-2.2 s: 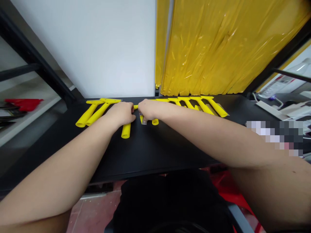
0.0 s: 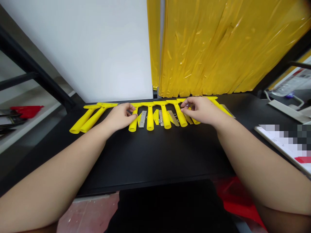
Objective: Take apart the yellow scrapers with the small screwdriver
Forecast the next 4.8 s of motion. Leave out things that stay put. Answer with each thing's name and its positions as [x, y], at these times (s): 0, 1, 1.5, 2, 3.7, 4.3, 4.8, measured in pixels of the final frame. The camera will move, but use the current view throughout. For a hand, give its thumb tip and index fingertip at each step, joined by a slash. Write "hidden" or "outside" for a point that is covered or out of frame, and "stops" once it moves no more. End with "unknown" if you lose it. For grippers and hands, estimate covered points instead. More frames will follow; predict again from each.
small screwdriver: [189, 106] [198, 93] [198, 94] [201, 91] hidden [187, 119] [182, 124]
yellow scraper handle: [95, 116] [103, 107] [100, 107] [97, 108] [125, 102] [163, 146] [163, 147]
left hand: [136, 116]/[134, 112] [112, 113]/[100, 105] unknown
right hand: [183, 111]/[182, 109] [194, 96]/[192, 98] [194, 98]/[192, 99] [196, 93]/[195, 97] [217, 80]/[213, 84] [184, 117]/[184, 112] [176, 126]/[180, 119]

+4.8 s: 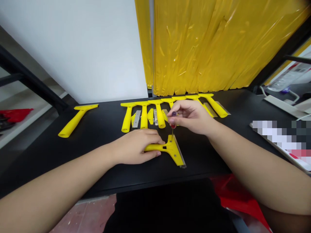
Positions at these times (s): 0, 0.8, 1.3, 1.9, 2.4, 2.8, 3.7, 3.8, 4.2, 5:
right hand: [167, 127]/[172, 118] [166, 127]/[177, 117] [166, 126]/[179, 114] [171, 117]/[169, 113] [172, 112]/[172, 110] [169, 104]/[173, 110] [170, 103]/[172, 118] [172, 102]/[171, 116] [172, 105]/[169, 115] [172, 106]/[170, 117]

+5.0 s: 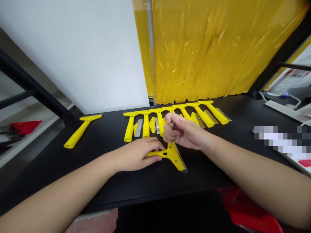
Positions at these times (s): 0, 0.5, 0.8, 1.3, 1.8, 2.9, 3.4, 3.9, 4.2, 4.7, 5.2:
small screwdriver: [173, 129] [173, 135] [177, 128] [183, 132] [178, 143] [180, 151] [181, 151] [178, 148] [179, 143] [179, 147] [181, 147]
left hand: [161, 159]/[165, 154] [161, 159]/[165, 154] [161, 159]/[166, 154] [161, 158]/[163, 155] [161, 160]/[165, 155] [161, 160]/[162, 158] [161, 160]/[162, 160] [162, 159]/[164, 157] stops
right hand: [173, 116]/[172, 127] [171, 118]/[174, 124] [173, 110]/[169, 127] [181, 119]/[184, 130] [176, 127]/[180, 137] [182, 159]/[181, 150] [184, 159]/[178, 156] [178, 136]/[182, 150] [179, 132]/[178, 142] [179, 139]/[180, 147] [180, 135]/[184, 154]

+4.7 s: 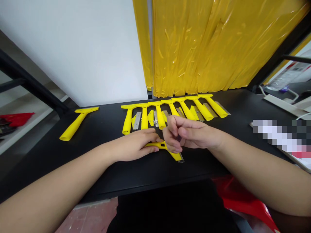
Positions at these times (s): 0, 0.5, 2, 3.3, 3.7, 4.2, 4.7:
small screwdriver: [178, 138] [180, 138] [181, 138] [189, 117] [180, 122] [177, 126] [176, 132]
right hand: [178, 129]/[180, 138] [179, 125]/[183, 145] [189, 132]/[176, 142] [194, 128]/[186, 124] [173, 135]/[165, 125] [169, 133]/[165, 130] [173, 140]/[167, 139]

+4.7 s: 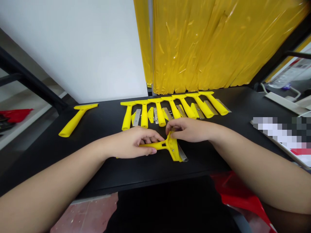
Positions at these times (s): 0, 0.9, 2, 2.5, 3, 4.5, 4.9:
small screwdriver: [176, 129] [177, 130] [184, 110] [201, 108] [193, 124] [179, 126] [193, 111]
yellow scraper handle: [155, 146] [153, 141] [158, 141] [165, 114] [151, 131] [130, 120] [139, 122]
left hand: [157, 152]/[165, 144] [159, 146]/[163, 138] [160, 135]/[165, 134] [176, 156]/[180, 139] [168, 134]/[163, 114] [151, 114]/[144, 102] [157, 118]/[150, 110]
right hand: [173, 137]/[166, 136] [172, 143]/[164, 129] [178, 121]/[180, 110] [189, 107]/[189, 97] [174, 121]/[176, 112] [179, 138]/[178, 131] [176, 105]/[180, 107]

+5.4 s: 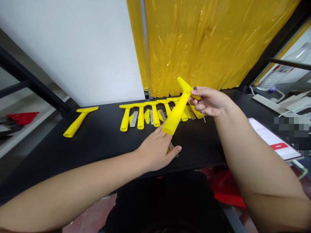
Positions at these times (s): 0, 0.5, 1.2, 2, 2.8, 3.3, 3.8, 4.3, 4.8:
small screwdriver: [200, 104] [197, 105] [195, 106] [196, 105] [196, 106] [197, 106] [194, 106] [192, 108] [176, 117]
yellow scraper handle: [178, 110] [174, 109] [174, 111] [174, 110] [174, 110] [175, 109] [173, 112] [171, 115] [149, 130]
metal blade with yellow clamp plate: [172, 150] [157, 157] [133, 138] [114, 122] [119, 118] stops
left hand: [181, 146]/[177, 130] [167, 159]/[169, 139] [111, 142]/[119, 129] [113, 129]/[111, 116] [117, 122]/[117, 111] [113, 129]/[115, 117] [113, 127]/[110, 123] [115, 123]/[113, 125] [144, 134]/[149, 129]
right hand: [187, 97]/[190, 95] [185, 98]/[188, 95] [183, 99]/[187, 98] [184, 98]/[187, 97] [183, 99]/[187, 97] [184, 98]/[189, 97] [181, 100]/[185, 98] [177, 102]/[182, 100] [164, 114]/[165, 111]

